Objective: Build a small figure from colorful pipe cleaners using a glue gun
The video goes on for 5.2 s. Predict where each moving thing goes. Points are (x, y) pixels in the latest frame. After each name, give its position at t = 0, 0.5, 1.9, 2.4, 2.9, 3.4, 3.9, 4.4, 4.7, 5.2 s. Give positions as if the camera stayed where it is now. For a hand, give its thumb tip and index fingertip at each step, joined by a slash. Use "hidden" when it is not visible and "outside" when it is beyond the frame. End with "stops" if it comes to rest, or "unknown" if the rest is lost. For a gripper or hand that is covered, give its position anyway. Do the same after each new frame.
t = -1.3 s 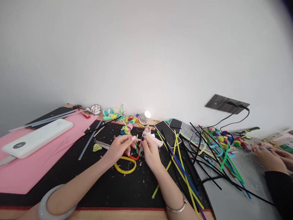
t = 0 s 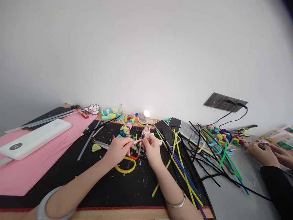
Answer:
left hand: (134, 141)/(133, 149) (133, 140)/(130, 150) (133, 140)/(129, 150) (135, 138)/(133, 148) (134, 139)/(132, 149) (135, 143)/(130, 154) (135, 139)/(132, 147) (132, 141)/(128, 148) (134, 140)/(135, 142) (134, 140)/(134, 140)
right hand: (143, 135)/(144, 142) (139, 144)/(141, 148) (139, 145)/(140, 149) (139, 138)/(139, 138) (140, 140)/(141, 144) (138, 148)/(141, 151) (139, 140)/(141, 140) (140, 143)/(142, 148) (139, 142)/(141, 145) (140, 138)/(142, 141)

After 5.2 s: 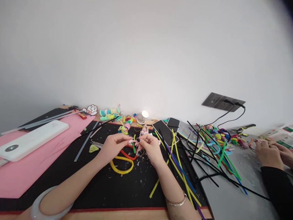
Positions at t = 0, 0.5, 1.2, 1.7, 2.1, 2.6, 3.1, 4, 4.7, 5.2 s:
left hand: (132, 141)/(131, 141) (132, 143)/(133, 148) (132, 143)/(134, 139) (133, 144)/(131, 144) (132, 142)/(132, 141) (132, 141)/(133, 140) (133, 139)/(132, 139) (131, 141)/(133, 144) (130, 140)/(133, 142) (129, 139)/(131, 140)
right hand: (138, 138)/(139, 141) (136, 142)/(138, 145) (137, 139)/(137, 141) (136, 142)/(133, 142) (137, 142)/(133, 140) (134, 143)/(132, 144) (135, 143)/(134, 145) (138, 140)/(138, 148) (137, 142)/(136, 147) (138, 139)/(139, 146)

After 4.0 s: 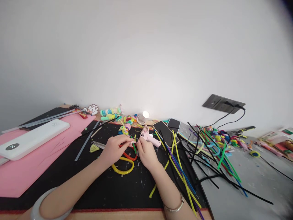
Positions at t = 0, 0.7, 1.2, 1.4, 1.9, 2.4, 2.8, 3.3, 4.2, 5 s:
left hand: (132, 141)/(134, 144) (131, 140)/(134, 143) (130, 139)/(132, 140) (132, 138)/(131, 138) (133, 141)/(133, 141) (134, 141)/(134, 142) (134, 142)/(134, 143) (134, 142)/(134, 142) (134, 142)/(134, 141) (133, 144)/(134, 143)
right hand: (139, 141)/(139, 148) (138, 143)/(136, 148) (139, 139)/(139, 147) (144, 136)/(141, 144) (139, 139)/(140, 148) (138, 140)/(142, 149) (138, 140)/(142, 149) (137, 141)/(141, 149) (141, 136)/(141, 148) (138, 140)/(142, 148)

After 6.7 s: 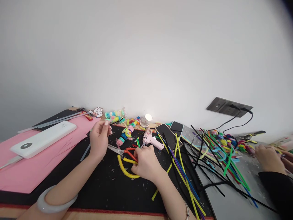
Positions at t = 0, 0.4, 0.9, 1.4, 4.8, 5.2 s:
short pink pipe cleaner piece: (109, 121) (98, 119) (113, 123) (121, 126) (127, 129) (129, 131)
scissors with red and yellow handles: (124, 155) (127, 143) (142, 138) (140, 143) hidden (139, 146)
left hand: (108, 122)/(109, 125) (98, 117)/(98, 121) (113, 123)/(112, 128) (118, 126)/(121, 127) (126, 131)/(125, 134) (127, 131)/(125, 134)
right hand: (136, 165)/(137, 161) (137, 158)/(135, 154) (138, 151)/(141, 142) (134, 151)/(139, 152) unknown

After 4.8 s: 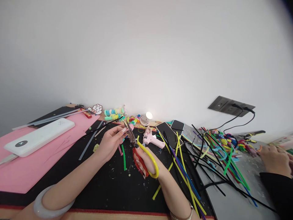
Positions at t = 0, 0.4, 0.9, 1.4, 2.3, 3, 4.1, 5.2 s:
short pink pipe cleaner piece: (127, 128) (129, 129) (119, 124) (120, 123) (137, 142) (131, 135) (124, 128) (120, 129)
scissors with red and yellow handles: hidden (140, 145) (141, 143) (129, 155) (125, 159) stops
left hand: (126, 129)/(125, 132) (127, 129)/(125, 133) (119, 125)/(118, 129) (118, 125)/(117, 128) (136, 141)/(134, 145) (131, 134)/(129, 136) (125, 129)/(124, 128) (120, 128)/(121, 127)

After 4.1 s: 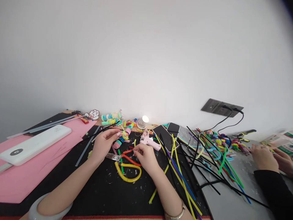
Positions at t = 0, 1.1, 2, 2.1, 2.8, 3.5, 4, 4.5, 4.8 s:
pale pink glue gun: (148, 140) (148, 140) (147, 137) (150, 132) (152, 134) (159, 133) (152, 135) stops
multicolored pipe cleaner figure with pink ends: (123, 136) (123, 136) (123, 133) (121, 131) (122, 128) (125, 132) (127, 134) stops
left hand: (122, 133)/(121, 132) (116, 132)/(117, 131) (122, 138)/(119, 129) (122, 136)/(118, 127) (121, 133)/(120, 129) (126, 137)/(125, 132) (127, 139)/(127, 131) stops
right hand: (136, 151)/(132, 153) (139, 146)/(137, 153) (152, 144)/(153, 134) (155, 141)/(156, 132) (150, 139)/(148, 134) (154, 136)/(147, 138) (149, 138)/(145, 142) stops

